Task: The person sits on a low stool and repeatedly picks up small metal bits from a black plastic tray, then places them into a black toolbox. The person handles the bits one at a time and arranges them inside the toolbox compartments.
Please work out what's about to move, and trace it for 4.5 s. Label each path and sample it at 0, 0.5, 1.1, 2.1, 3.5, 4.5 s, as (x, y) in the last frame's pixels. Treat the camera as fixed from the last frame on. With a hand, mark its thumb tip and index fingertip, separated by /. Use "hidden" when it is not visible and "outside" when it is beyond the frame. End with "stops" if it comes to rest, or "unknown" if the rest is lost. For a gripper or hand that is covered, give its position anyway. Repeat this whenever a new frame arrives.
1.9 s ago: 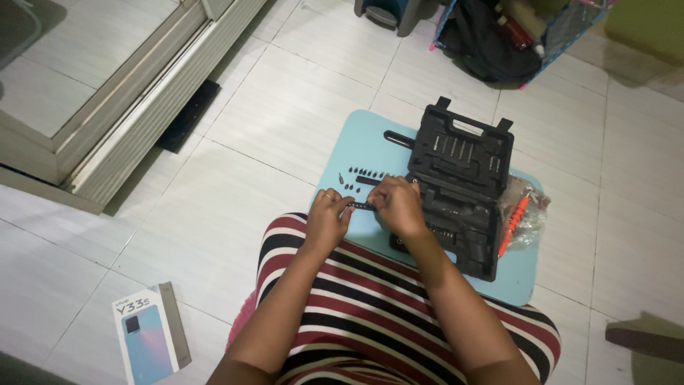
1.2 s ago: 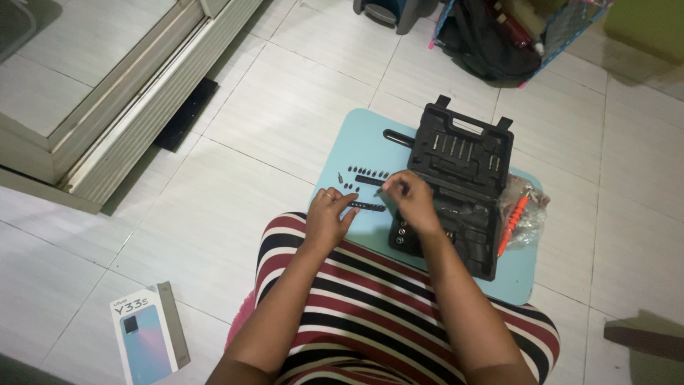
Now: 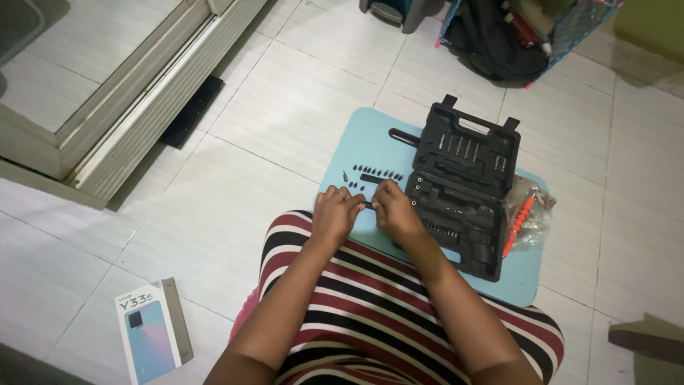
right hand: (373, 203)/(374, 202) (373, 198)/(370, 196) (371, 206)/(370, 202) (383, 191)/(382, 185) (376, 207)/(376, 207) (377, 206)/(375, 195)

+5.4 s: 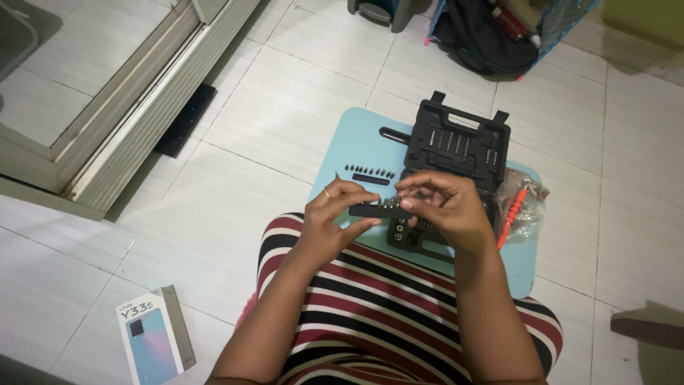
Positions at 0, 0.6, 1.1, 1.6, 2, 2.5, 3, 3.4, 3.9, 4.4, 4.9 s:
black bit holder strip: (378, 212) (375, 211) (367, 200) (362, 206) (358, 207) (357, 204) (354, 204) stops
small metal screwdriver bit: (353, 188) (353, 188) (353, 188) (353, 188) (354, 188) (360, 197) (355, 202) (355, 203) hidden hidden hidden
small metal screwdriver bit: (346, 184) (346, 184) (346, 184) (346, 184) (346, 184) (346, 184) (346, 184) (346, 184) (346, 184) (354, 200) (350, 202)
left hand: (378, 224)/(377, 196) (376, 224)/(372, 196) (350, 201)/(348, 195) (345, 205)/(347, 197) (347, 207)/(347, 199) stops
right hand: (404, 203)/(400, 186) (400, 199)/(395, 187) (389, 194)/(382, 185) (379, 192)/(373, 183) (358, 191)/(357, 183) (362, 195)/(362, 193) (359, 204)/(358, 203) (359, 205)/(359, 204) (351, 187)/(353, 181) (358, 196)/(358, 198) (354, 204)/(353, 203)

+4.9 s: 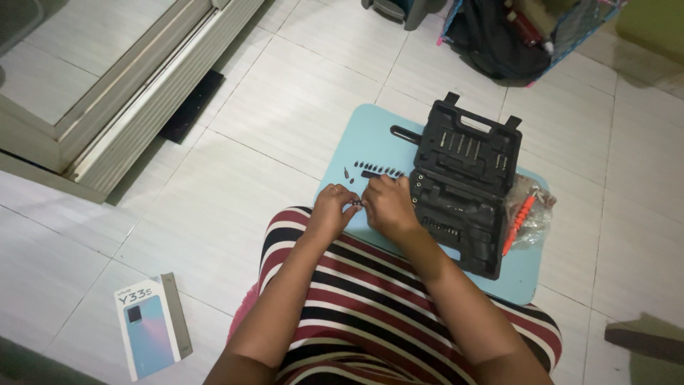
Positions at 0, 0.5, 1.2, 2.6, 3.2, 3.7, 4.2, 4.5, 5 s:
black bit holder strip: (360, 202) (363, 205) (358, 205) (357, 206) (364, 205) (359, 205) (357, 205) (371, 198) (406, 203)
small pointed metal screwdriver bit: (346, 173) (346, 173) (346, 173) (345, 175) (367, 189) (357, 202) (357, 201) hidden hidden
left hand: (358, 208)/(357, 200) (359, 209)/(358, 201) (357, 210)/(357, 201) (357, 209)/(354, 204) (358, 212)/(356, 201) (356, 211)/(357, 203) (355, 209)/(355, 202) (358, 206)/(353, 201) (382, 207)/(380, 203)
right hand: (365, 202)/(365, 201) (371, 206)/(371, 206) (351, 181)/(352, 181) (347, 174)/(350, 177) (365, 193)/(365, 194) (360, 203)/(361, 203) (361, 206)/(359, 204) (369, 188)/(376, 179) (426, 218)/(436, 186)

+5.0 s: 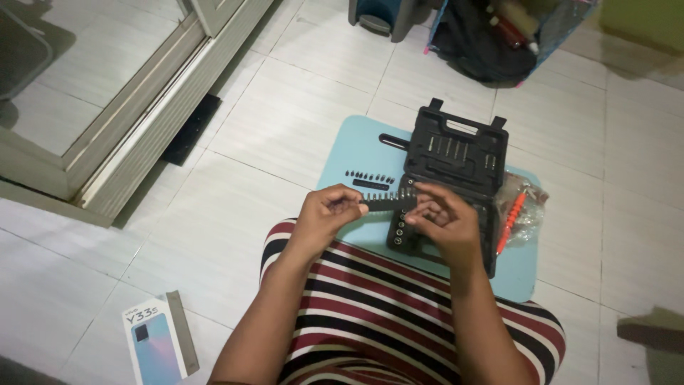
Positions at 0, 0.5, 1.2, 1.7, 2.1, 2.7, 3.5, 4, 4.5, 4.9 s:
black bit holder strip: (389, 204) (442, 228) (474, 251) (478, 253) (472, 252) (443, 246) (474, 256) (467, 253) (456, 245) (456, 243)
left hand: (366, 210)/(364, 206) (421, 249)/(417, 213) (454, 268)/(458, 233) (466, 269)/(467, 233) (459, 252)/(466, 246) (456, 255)/(459, 253) (464, 258)/(473, 254) (461, 252)/(471, 249) (454, 247)/(464, 247) (466, 253)/(468, 260)
right hand: (410, 218)/(418, 186) (467, 241)/(481, 213) (497, 262)/(515, 234) (507, 267)/(525, 239) (551, 233)/(552, 212) (454, 241)/(455, 237) (488, 223)/(476, 217) (471, 245)/(463, 240) (461, 230)/(462, 234) (464, 233)/(463, 236)

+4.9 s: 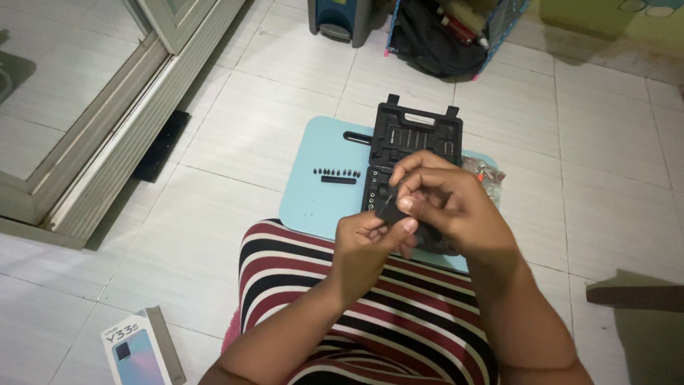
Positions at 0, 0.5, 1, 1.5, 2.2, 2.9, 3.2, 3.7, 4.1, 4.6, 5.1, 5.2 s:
black bit holder strip: (402, 217) (407, 235) (406, 229) (408, 227) (406, 225) (406, 222) (409, 215) (406, 218) (408, 226) (405, 231) (411, 228) (408, 224)
left hand: (410, 225)/(414, 232) (407, 234)/(414, 247) (410, 231)/(415, 241) (412, 227)/(416, 236) (414, 228)/(417, 241) (412, 224)/(419, 224) (408, 221)/(415, 232) (413, 222)/(416, 227) (410, 231)/(415, 236) stops
right hand: (402, 204)/(403, 207) (453, 159)/(447, 165) (405, 203)/(400, 201) (401, 197)/(398, 196) (397, 208)/(398, 210) (409, 208)/(410, 209) (416, 196)/(413, 201) (413, 209)/(406, 210) (454, 190)/(449, 192) (413, 209)/(410, 207) (423, 204)/(415, 197) (439, 188)/(436, 172)

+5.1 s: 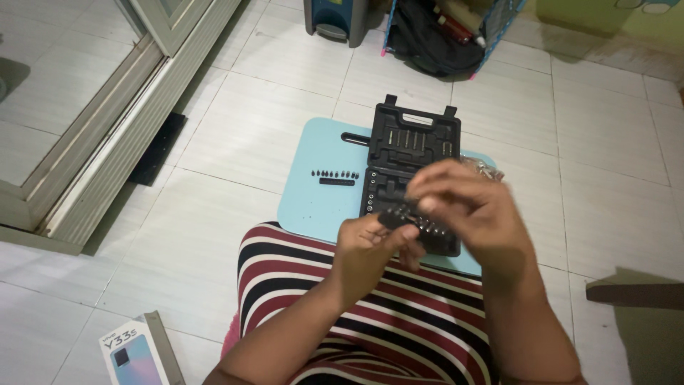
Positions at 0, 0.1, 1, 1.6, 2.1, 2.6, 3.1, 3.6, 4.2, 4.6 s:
black bit holder strip: (411, 229) (409, 225) (403, 221) (329, 196) (322, 200) (320, 201) (328, 202) (325, 199) (334, 199) (337, 197)
left hand: (412, 230)/(416, 236) (408, 227)/(415, 234) (408, 224)/(414, 232) (319, 198)/(317, 190) (316, 203)/(316, 198) (312, 203)/(315, 199) (315, 203)/(318, 199) (319, 205)/(318, 198) (325, 203)/(325, 196) (332, 210)/(329, 184)
right hand: (423, 205)/(416, 198) (439, 189)/(437, 172) (405, 214)/(407, 193) (338, 199)/(335, 192) (326, 204)/(323, 197) (323, 202)/(320, 200) (339, 205)/(336, 198) (332, 201)/(331, 195) (343, 200)/(341, 192) (355, 197)/(353, 190)

